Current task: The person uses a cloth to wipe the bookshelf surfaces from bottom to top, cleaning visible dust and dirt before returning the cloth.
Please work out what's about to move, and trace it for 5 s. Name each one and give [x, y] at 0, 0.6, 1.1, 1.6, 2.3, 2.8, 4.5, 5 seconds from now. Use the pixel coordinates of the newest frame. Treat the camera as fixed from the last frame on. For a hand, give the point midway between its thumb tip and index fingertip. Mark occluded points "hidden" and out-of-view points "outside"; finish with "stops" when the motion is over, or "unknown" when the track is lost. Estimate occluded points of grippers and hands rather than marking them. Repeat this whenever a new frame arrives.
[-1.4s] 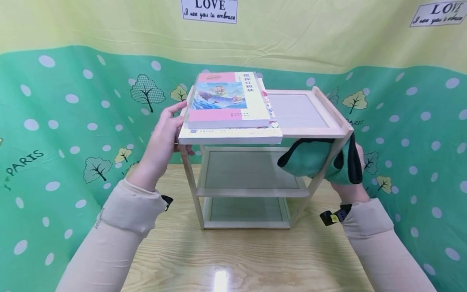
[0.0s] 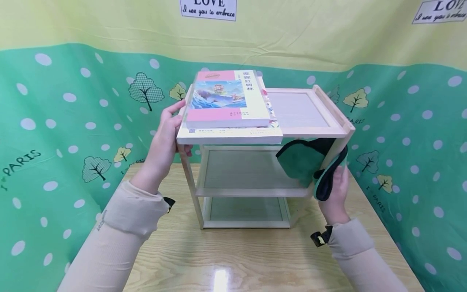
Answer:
green cloth with black trim: [312, 166] [323, 169] [318, 177] [316, 181] [315, 188] [314, 194] [310, 201] [310, 203]
right hand: [335, 160] [325, 169] [319, 179] [317, 183] [316, 188] [316, 190] [317, 179] [316, 181]

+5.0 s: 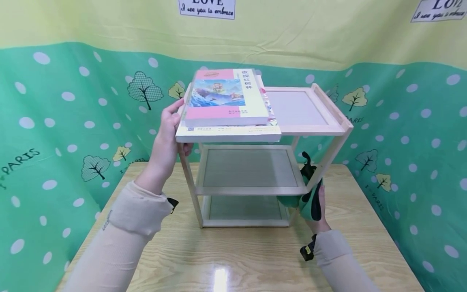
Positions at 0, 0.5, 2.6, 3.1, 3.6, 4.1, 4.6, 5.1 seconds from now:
green cloth with black trim: [309, 201] hidden [303, 213] [302, 215] [300, 216] [301, 212] [305, 211] [304, 206]

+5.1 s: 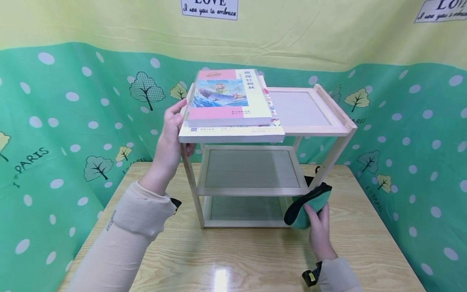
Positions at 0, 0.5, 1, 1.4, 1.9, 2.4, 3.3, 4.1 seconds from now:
green cloth with black trim: [306, 207] [304, 204] [301, 204] [301, 204] [300, 202] [295, 210] [292, 214] [293, 221]
right hand: [310, 199] [309, 194] [307, 191] [308, 192] [307, 196] [301, 203] [297, 208] [298, 212]

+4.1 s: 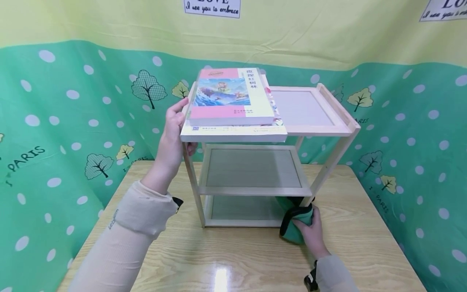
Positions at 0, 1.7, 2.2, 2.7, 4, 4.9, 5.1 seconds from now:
green cloth with black trim: [294, 221] [300, 215] [301, 213] [302, 212] [300, 208] [296, 209] [294, 211]
right hand: [299, 212] [308, 205] unknown

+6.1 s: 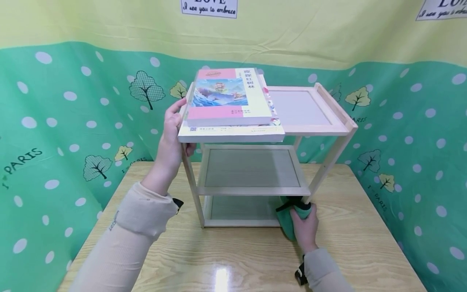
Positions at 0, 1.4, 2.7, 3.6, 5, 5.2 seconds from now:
green cloth with black trim: [290, 213] [289, 220] [300, 225] [299, 225] [299, 215] [299, 216]

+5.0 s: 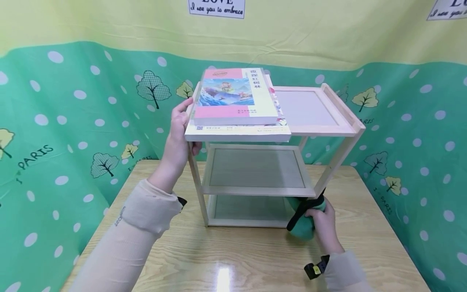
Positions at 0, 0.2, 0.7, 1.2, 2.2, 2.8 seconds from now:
green cloth with black trim: [304, 217] [303, 217] [307, 218] [313, 220] [321, 219] [319, 215]
right hand: [308, 205] [309, 205] [314, 208] [322, 210] [331, 210] [324, 212]

